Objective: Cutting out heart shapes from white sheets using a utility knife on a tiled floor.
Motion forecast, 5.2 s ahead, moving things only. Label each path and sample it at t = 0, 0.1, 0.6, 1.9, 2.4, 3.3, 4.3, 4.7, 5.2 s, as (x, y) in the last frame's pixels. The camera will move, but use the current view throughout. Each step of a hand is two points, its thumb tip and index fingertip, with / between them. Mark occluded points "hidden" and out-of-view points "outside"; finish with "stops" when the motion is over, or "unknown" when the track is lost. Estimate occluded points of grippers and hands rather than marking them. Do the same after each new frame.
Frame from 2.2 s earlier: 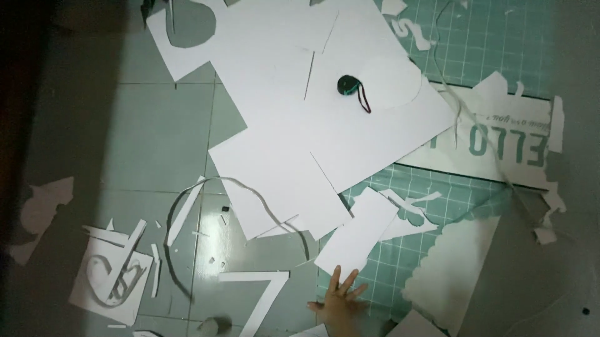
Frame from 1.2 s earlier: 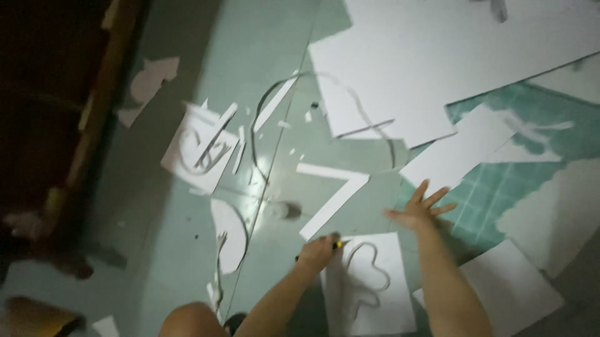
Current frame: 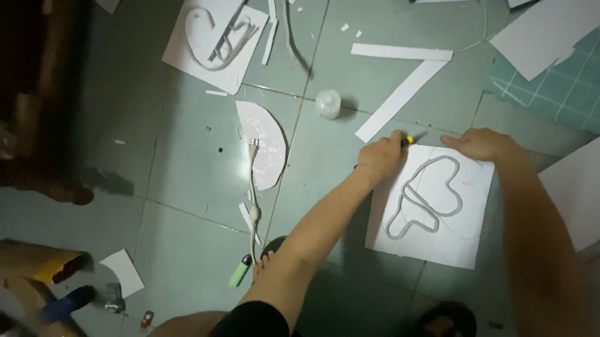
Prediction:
black and yellow utility knife: (402, 142) (401, 137) (404, 156) (388, 170) (362, 185) (377, 160) (403, 158) (408, 153) (348, 173)
white board with two tubing hearts: (429, 204) (430, 202) (425, 196) (418, 197) (419, 196) (417, 188) (421, 183) stops
left hand: (404, 148)/(396, 138) (401, 145)/(392, 136) (390, 168)/(393, 159) (378, 180)/(375, 175) (353, 190)/(351, 185) (363, 177)/(364, 161) (394, 165)/(389, 160) (400, 162)/(394, 154) (336, 176)/(338, 167)
right hand: (445, 138)/(462, 151) (448, 137)/(462, 143) (446, 115)/(457, 142) (433, 151)/(435, 146) (441, 156)/(443, 151) (412, 138)/(424, 130) (437, 123)/(447, 122) (430, 120)/(458, 117) (433, 120)/(464, 118)

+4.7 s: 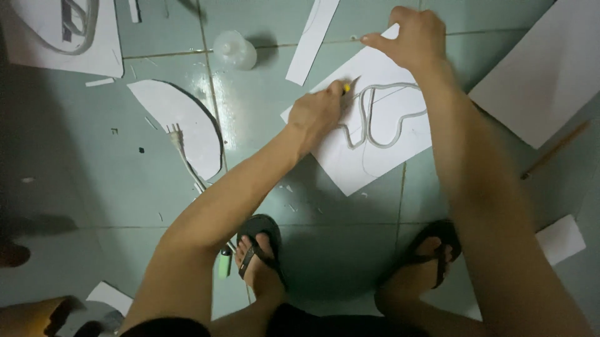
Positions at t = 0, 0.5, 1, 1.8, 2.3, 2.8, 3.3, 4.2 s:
black and yellow utility knife: (343, 91) (285, 132) (272, 136) (251, 132) (251, 132) (251, 132) (251, 132) (288, 118)
white board with two tubing hearts: (368, 114) (368, 115) (364, 121) (389, 128) (363, 109) (331, 107) (336, 149) (349, 132)
L-shaped white offcut: hidden hidden hidden hidden (412, 34) (471, 15) (467, 44) (467, 44)
left hand: (341, 102)/(333, 94) (277, 137)/(278, 126) (265, 140)/(261, 133) (294, 138)/(293, 105) (293, 118)/(295, 104) (268, 100)/(275, 100) (310, 102)/(318, 83) (300, 134)/(289, 105)
right hand: (366, 40)/(397, 27) (370, 39)/(404, 26) (374, 46)/(406, 39) (419, 85)/(438, 82) (432, 51)/(423, 46) (473, 30)/(478, 31) (364, 64)/(354, 62) (375, 88)/(380, 92)

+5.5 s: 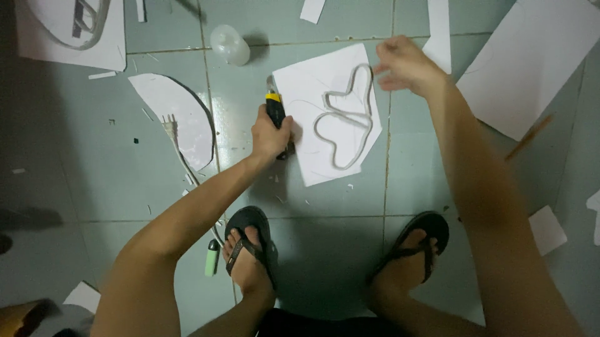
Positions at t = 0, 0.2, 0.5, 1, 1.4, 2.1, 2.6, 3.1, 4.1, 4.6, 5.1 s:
black and yellow utility knife: (276, 112) (278, 114) (331, 79) (351, 67) (358, 66) (317, 110) (299, 121) (298, 128) (306, 79) (308, 91) (310, 67)
white board with two tubing hearts: (330, 114) (347, 117) (347, 117) (347, 117) (347, 117) (368, 120) (366, 115) (365, 118) (352, 129) (358, 126) (352, 133)
left hand: (287, 121)/(274, 114) (287, 121)/(277, 116) (327, 88)/(322, 82) (341, 83)/(342, 71) (353, 77)/(345, 73) (309, 124)/(308, 116) (295, 132)/(291, 125) (303, 138)/(292, 121) (327, 94)/(321, 92) (327, 100)/(326, 94) (327, 69)/(322, 87)
right hand: (380, 47)/(384, 49) (384, 50)/(382, 46) (374, 63)/(380, 58) (371, 67)/(386, 62) (372, 65)/(386, 64) (371, 67)/(387, 69) (384, 44)/(387, 57) (367, 72)/(377, 70) (362, 105)/(352, 74) (357, 112)/(355, 85) (342, 114)/(351, 81)

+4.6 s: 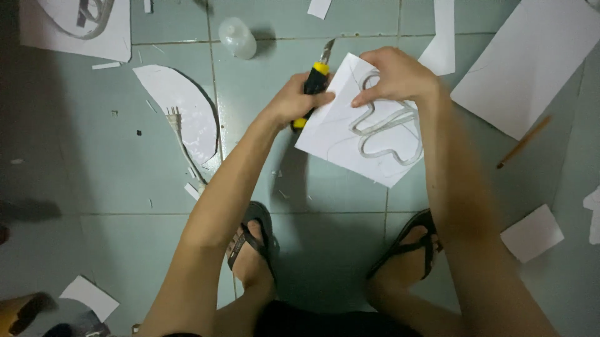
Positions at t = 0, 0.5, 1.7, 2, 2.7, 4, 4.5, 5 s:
black and yellow utility knife: (314, 86) (318, 62) (329, 61) (335, 43) (351, 36) (333, 70) (333, 73) (331, 74)
white board with two tubing hearts: (364, 122) (359, 128) (375, 119) (386, 81) (379, 84) (371, 75) (370, 80) (369, 80)
left hand: (332, 96)/(331, 90) (334, 64)/(328, 83) (333, 76)/(324, 46) (336, 62)/(333, 28) (334, 57)/(334, 38) (321, 86)/(322, 67) (321, 89)/(322, 72) (317, 93)/(320, 76)
right hand: (361, 108)/(359, 82) (346, 110)/(356, 78) (376, 86)/(377, 68) (382, 52)/(391, 30) (376, 44)/(378, 34) (372, 41)/(381, 34) (375, 41)/(382, 37) (374, 44)/(383, 41)

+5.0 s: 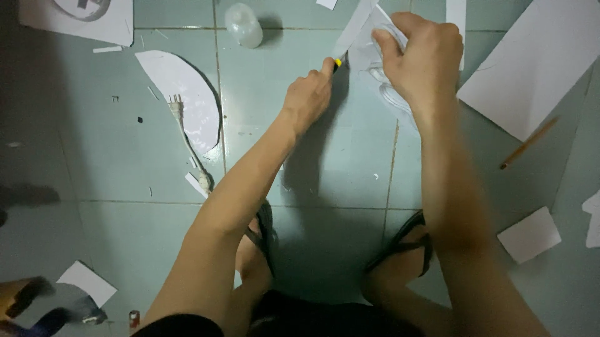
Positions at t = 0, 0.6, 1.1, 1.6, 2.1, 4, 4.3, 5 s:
black and yellow utility knife: (336, 66) (333, 70) (332, 71) (333, 70) (341, 62) (323, 12) (302, 16) (373, 29)
white board with two tubing hearts: (377, 70) (375, 73) (373, 70) (397, 74) (418, 68) (407, 37) (398, 60) (400, 60)
narrow white strip: (353, 28) (350, 32) (336, 33) (332, 47) (359, 12) stops
left hand: (321, 84)/(325, 67) (320, 87)/(322, 71) (324, 84)/(323, 75) (326, 88)/(325, 79) (330, 76)/(332, 59) outside/(342, 1) outside (372, 50)/(357, 32)
right hand: (383, 34)/(392, 31) (382, 35)/(392, 34) (380, 36)/(389, 35) (396, 25)/(411, 8) outside (419, 16)/(458, 1) (406, 22)/(421, 20) (405, 15)/(424, 23)

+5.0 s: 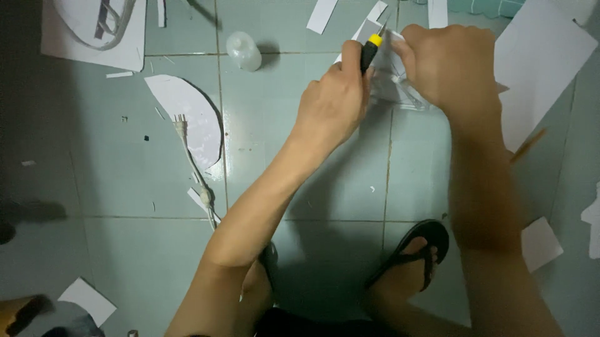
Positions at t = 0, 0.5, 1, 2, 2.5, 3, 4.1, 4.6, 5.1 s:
black and yellow utility knife: (368, 53) (376, 45) (363, 63) (350, 88) (342, 101) (334, 103) (313, 74) (319, 83) (320, 98)
white board with two tubing hearts: (396, 80) (401, 87) (394, 75) (393, 85) (392, 85) (430, 82) (403, 83) (390, 97) (374, 109)
narrow white strip: hidden hidden (368, 34) (367, 49) (364, 55) (391, 37) stops
left hand: (368, 72)/(353, 56) (369, 73)/(364, 56) (356, 89)/(349, 78) (339, 106)/(338, 89) (334, 113)/(333, 104) (332, 116)/(327, 101) (328, 84)/(313, 60) (333, 93)/(320, 74) (341, 86)/(329, 96)
right hand: (399, 38)/(417, 45) (399, 37)/(418, 49) (397, 38)/(417, 51) (399, 44)/(416, 60) (400, 47)/(419, 62) (478, 25)/(489, 38) (453, 62)/(459, 47) (370, 71)/(368, 66) (362, 102)/(367, 106)

